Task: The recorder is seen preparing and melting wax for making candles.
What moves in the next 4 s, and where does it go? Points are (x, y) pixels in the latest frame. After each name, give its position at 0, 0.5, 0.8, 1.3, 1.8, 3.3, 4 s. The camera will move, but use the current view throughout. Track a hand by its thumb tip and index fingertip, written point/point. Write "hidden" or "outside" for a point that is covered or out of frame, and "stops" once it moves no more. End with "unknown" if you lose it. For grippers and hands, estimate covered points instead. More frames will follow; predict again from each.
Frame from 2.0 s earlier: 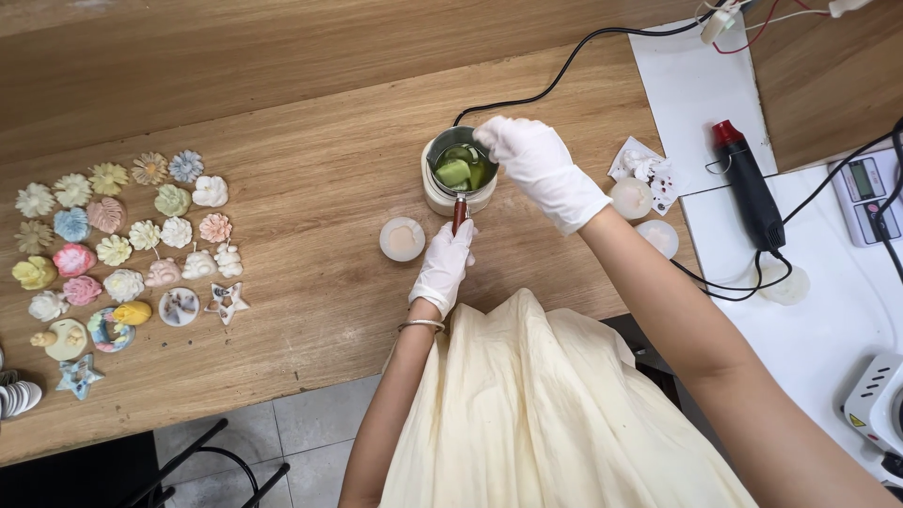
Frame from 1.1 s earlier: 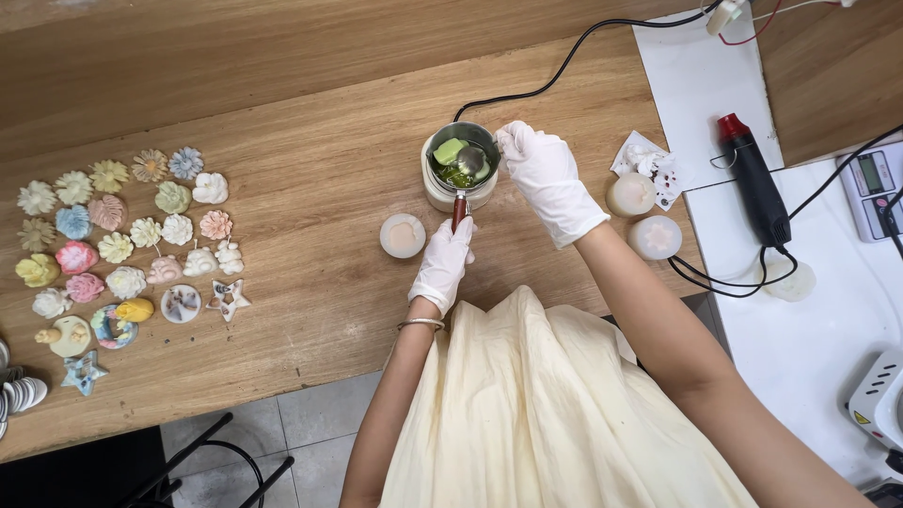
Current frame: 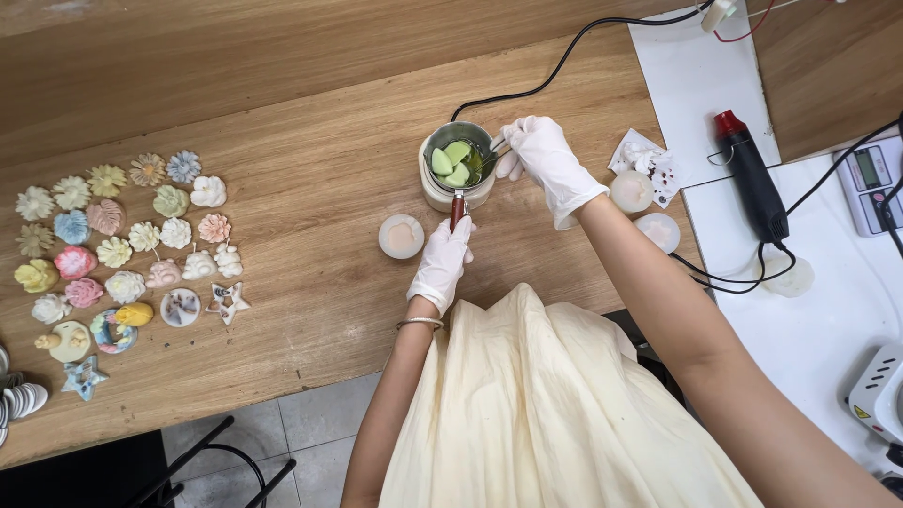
right hand: (507, 126)/(500, 144) (481, 154)/(470, 136) (490, 144)/(486, 134) (502, 130)/(499, 150) (503, 122)/(504, 146) (505, 132)/(506, 153) (502, 145)/(511, 164)

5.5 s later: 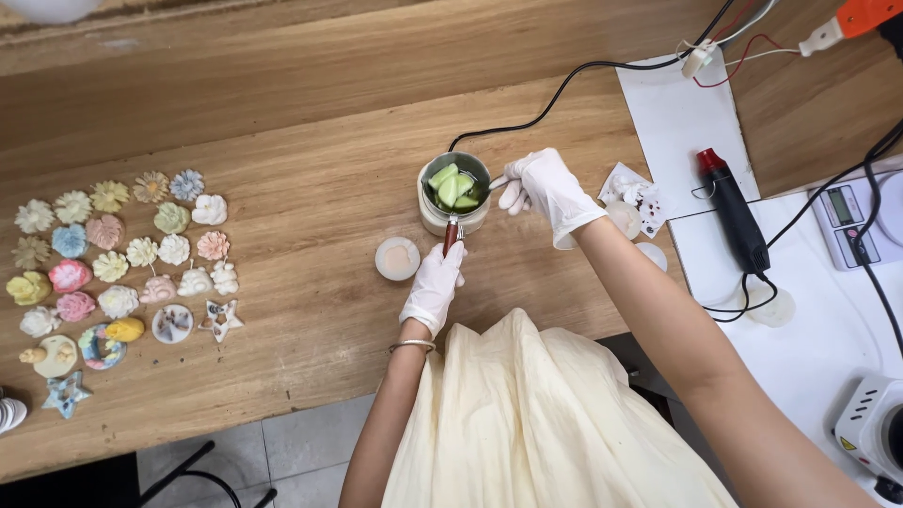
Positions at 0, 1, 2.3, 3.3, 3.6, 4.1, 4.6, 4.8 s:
metal stirring spoon: (490, 186) (488, 176) (472, 174) (492, 184) (478, 164) (484, 186) (490, 192) (486, 179)
right hand: (508, 169)/(499, 185) (497, 176)/(505, 186) (498, 179)/(476, 163) (505, 165)/(502, 183) (489, 172)/(503, 179) (496, 179)/(505, 195) (512, 167)/(503, 181) (513, 153)/(503, 170)

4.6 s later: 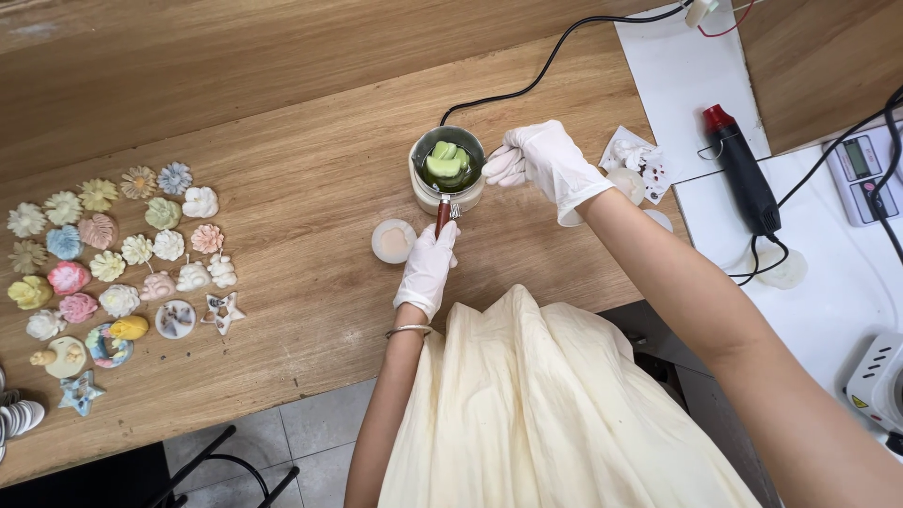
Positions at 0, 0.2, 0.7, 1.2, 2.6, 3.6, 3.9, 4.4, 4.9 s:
metal stirring spoon: (483, 167) (478, 153) (461, 166) (468, 150) (457, 174) (459, 146) (451, 161) (444, 154) (464, 138)
right hand: (505, 139)/(496, 154) (505, 124)/(496, 142) (474, 170)/(473, 152) (480, 159)/(482, 149) (461, 178)/(471, 170) (466, 152)/(472, 145) (452, 162)/(474, 162) (453, 151)/(465, 151) (477, 138)/(496, 141)

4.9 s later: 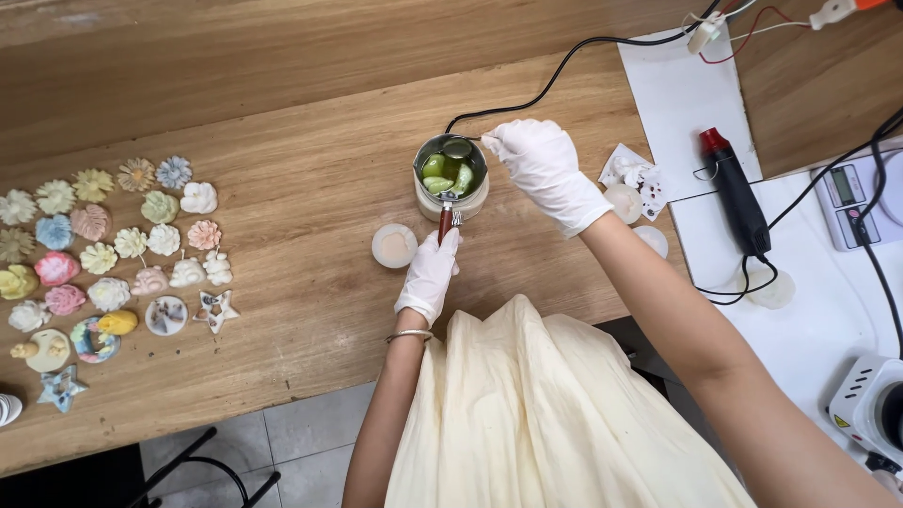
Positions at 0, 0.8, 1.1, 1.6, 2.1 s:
metal stirring spoon: (470, 143) (454, 159) (452, 159) (448, 163) (451, 168)
right hand: (483, 142)/(501, 146) (460, 155)/(484, 157) (450, 143)/(474, 145) (457, 157)/(469, 158) (450, 164)/(470, 163)

